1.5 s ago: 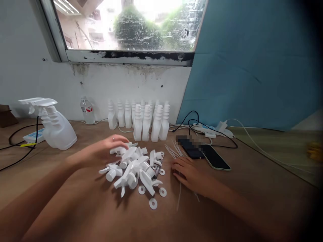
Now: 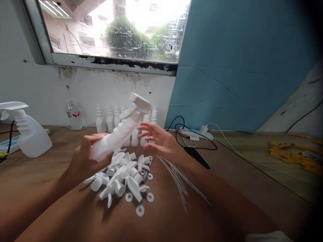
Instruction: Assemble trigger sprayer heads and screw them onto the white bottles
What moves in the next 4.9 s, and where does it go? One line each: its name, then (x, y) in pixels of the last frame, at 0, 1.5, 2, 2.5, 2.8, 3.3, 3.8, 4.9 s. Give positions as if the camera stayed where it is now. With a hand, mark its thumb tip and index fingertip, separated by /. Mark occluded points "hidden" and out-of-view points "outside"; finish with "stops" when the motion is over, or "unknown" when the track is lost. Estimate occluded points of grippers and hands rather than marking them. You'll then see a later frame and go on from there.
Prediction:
white plastic bottle: (113, 139) (100, 131) (110, 132) (114, 131) (111, 133) stops
white trigger sprayer head: (139, 106) hidden hidden (255, 71) (200, 91) (129, 149) (124, 211) (127, 216)
thin white dip tube: hidden hidden hidden (208, 124) (187, 143) (164, 184) hidden hidden
small clear-handled screwdriver: (145, 175) (145, 175) (145, 175) (145, 175) (145, 175) (145, 175) (145, 175) (157, 189)
left hand: (112, 155)/(102, 140) (99, 123)/(101, 122) (112, 135)/(106, 129) (120, 138)/(111, 132) (115, 127)/(107, 126) (139, 146)/(140, 140) (136, 194)/(142, 196) (143, 229)/(138, 215)

